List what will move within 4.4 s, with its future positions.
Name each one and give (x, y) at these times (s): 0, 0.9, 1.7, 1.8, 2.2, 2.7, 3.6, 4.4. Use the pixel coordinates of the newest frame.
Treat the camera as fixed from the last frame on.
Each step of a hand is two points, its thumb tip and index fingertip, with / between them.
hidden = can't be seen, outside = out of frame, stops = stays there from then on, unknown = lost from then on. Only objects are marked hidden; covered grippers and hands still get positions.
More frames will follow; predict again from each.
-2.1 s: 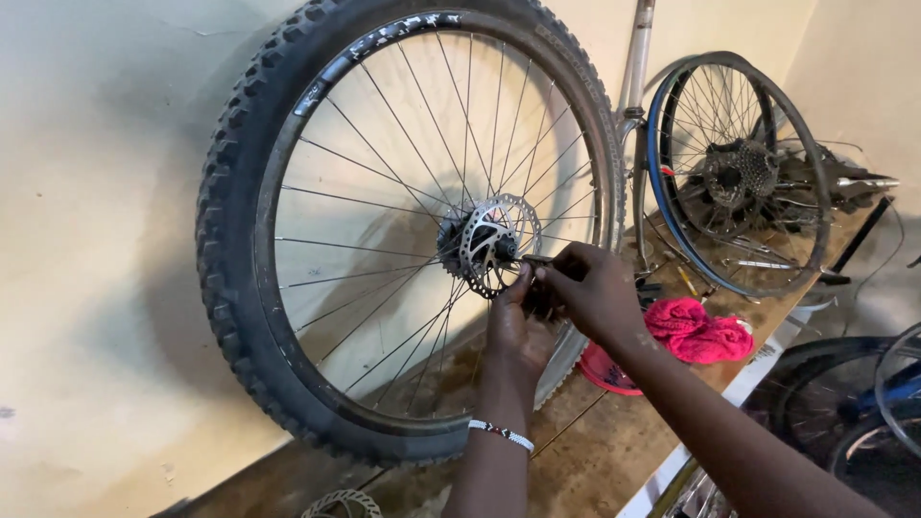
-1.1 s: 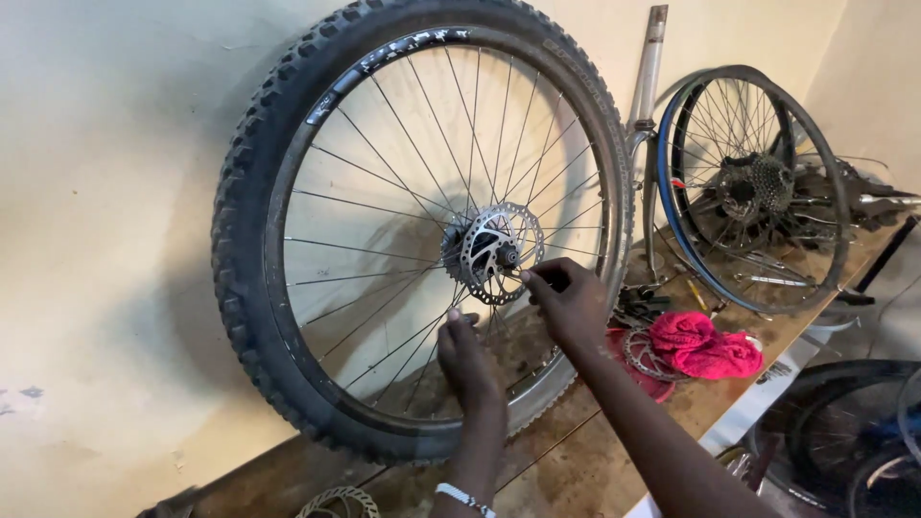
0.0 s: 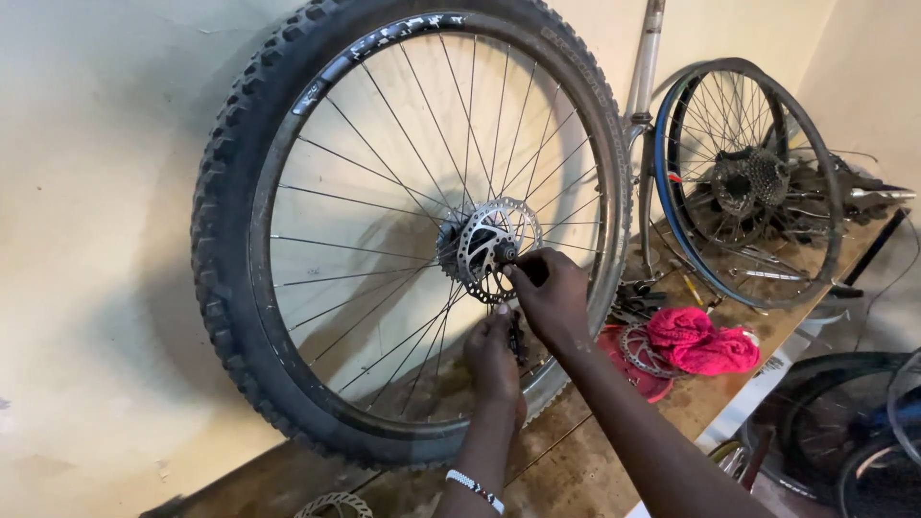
black folding multi-tool: (515, 338) (482, 356) (487, 357) (486, 359) (482, 368) (496, 367) (508, 363) (516, 347)
left hand: (505, 303)/(513, 318) (469, 323)/(479, 337) (473, 320)/(479, 337) (472, 322)/(477, 339) (470, 331)/(476, 345) (483, 335)/(489, 346) (498, 341)/(507, 337) (504, 326)/(516, 314)

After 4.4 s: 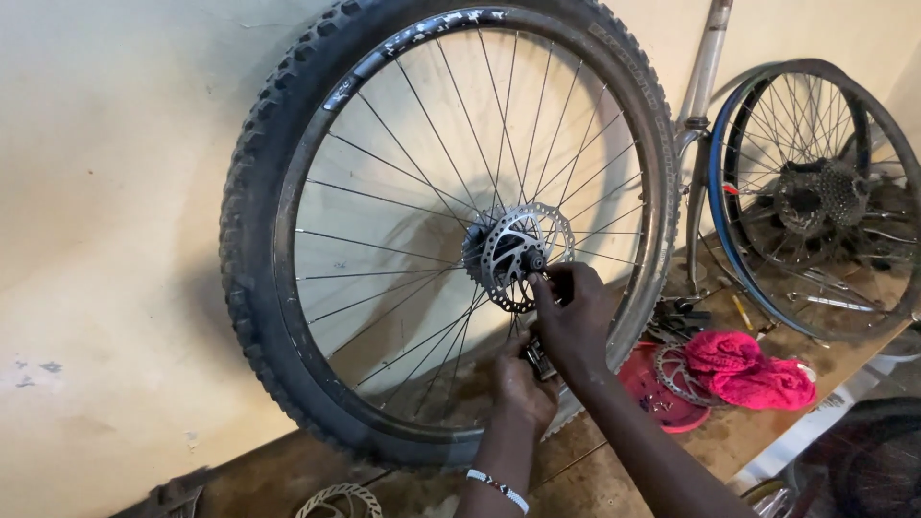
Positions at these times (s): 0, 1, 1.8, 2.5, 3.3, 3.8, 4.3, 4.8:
bicycle wheel with knobby tire and disc rotor: (466, 230) (466, 230) (466, 230) (466, 230) (466, 230) (466, 230) (466, 230) (446, 238)
black folding multi-tool: (538, 357) (565, 367) (644, 438) (684, 438) (655, 392) (578, 364) (548, 286) (538, 286)
left hand: (527, 333)/(541, 322) (561, 339)/(566, 334) (641, 411)/(645, 407) (677, 414)/(679, 406) (638, 368)/(646, 368) (545, 329)/(550, 327) (194, 195)/(191, 236) (264, 248)/(239, 276)
right hand: (533, 275)/(546, 276) (595, 304)/(600, 304) (683, 410)/(677, 402) (755, 380)/(753, 402) (660, 389)/(647, 389) (585, 337)/(570, 348) (546, 282)/(533, 288) (557, 274)/(535, 289)

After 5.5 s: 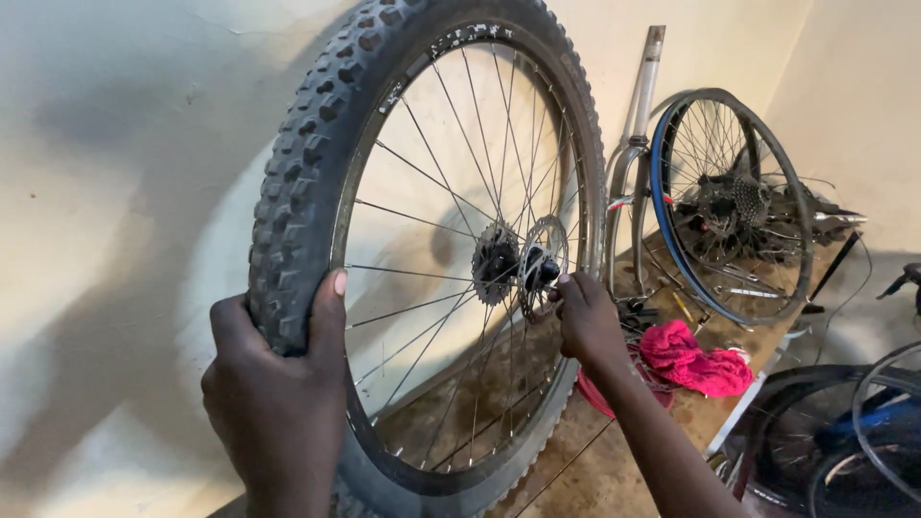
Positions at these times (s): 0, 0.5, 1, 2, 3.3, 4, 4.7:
left hand: (339, 278)/(274, 313) (337, 278)/(269, 315) (340, 277)/(272, 312) (394, 296)/(328, 317) (436, 306)/(348, 333) (450, 318)/(352, 347) (402, 311)/(330, 340)
right hand: (567, 277)/(555, 300) (566, 279)/(552, 300) (563, 279)/(548, 301) (583, 257)/(559, 289) (592, 276)/(570, 279) (591, 278)/(595, 286) (581, 267)/(564, 304)

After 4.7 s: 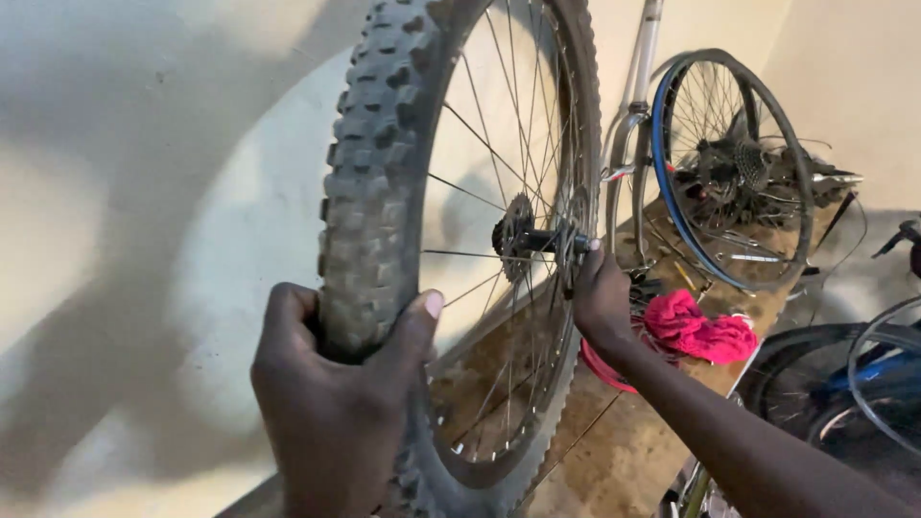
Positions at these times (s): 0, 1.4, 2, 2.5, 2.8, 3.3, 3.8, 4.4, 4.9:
bicycle wheel with knobby tire and disc rotor: (472, 242) (450, 233) stops
black folding multi-tool: hidden (557, 265) (557, 266) (558, 263) (566, 267) (559, 268) (583, 285) (585, 283) (584, 295)
left hand: (433, 300)/(358, 335) (310, 266)/(289, 309) (311, 268)/(292, 304) (312, 265)/(296, 307) (313, 264)/(294, 300) (521, 288)/(537, 307) (558, 271)/(578, 286) (567, 251)/(581, 268) (559, 259)/(586, 270)
right hand: (599, 244)/(582, 283) (559, 260)/(570, 285) (571, 251)/(565, 261) (571, 252)/(551, 260) (574, 260)/(573, 256) (546, 269)/(568, 243) (574, 272)/(573, 268) (582, 266)/(593, 262) (582, 272)/(598, 282)

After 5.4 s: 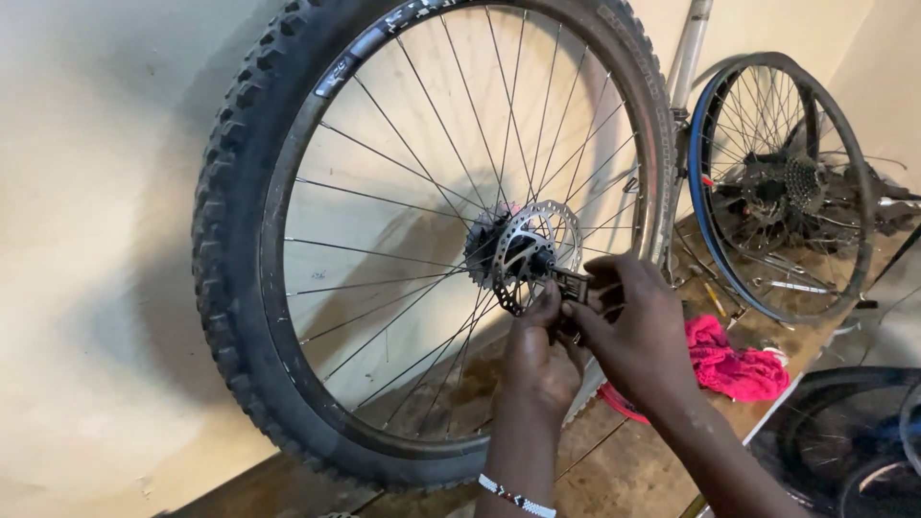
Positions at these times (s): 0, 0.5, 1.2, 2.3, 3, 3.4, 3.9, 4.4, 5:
black folding multi-tool: (571, 292) (571, 291) (589, 293) (574, 325) (568, 309) (578, 310) (574, 313) (576, 318) (588, 317)
left hand: (557, 284)/(560, 289) (549, 274)/(576, 277) (558, 294)/(554, 281) (553, 287)/(565, 294) (554, 281)/(558, 295) (555, 282)/(565, 297) (557, 282)/(563, 295) (557, 290)/(563, 304) (574, 275)/(560, 289)
right hand: (573, 310)/(591, 271) (579, 288)/(584, 282) (586, 298)/(609, 264) (584, 306)/(599, 296) (609, 302)/(597, 294) (606, 290)/(599, 300) (603, 314)/(607, 302) (626, 278)/(614, 304) (613, 328)/(607, 301)

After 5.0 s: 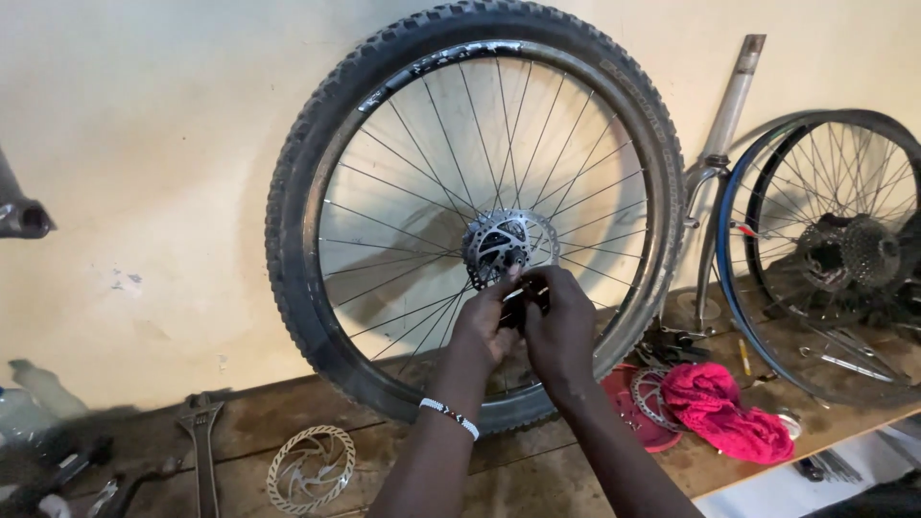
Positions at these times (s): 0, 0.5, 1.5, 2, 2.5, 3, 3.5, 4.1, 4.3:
right hand: (531, 302)/(526, 279) (527, 290)/(540, 279) (555, 292)/(558, 273) (536, 295)/(529, 276) (530, 298)/(529, 282) (532, 281)/(550, 293) (537, 310)/(518, 280) (540, 303)/(529, 291) (549, 287)/(564, 267)

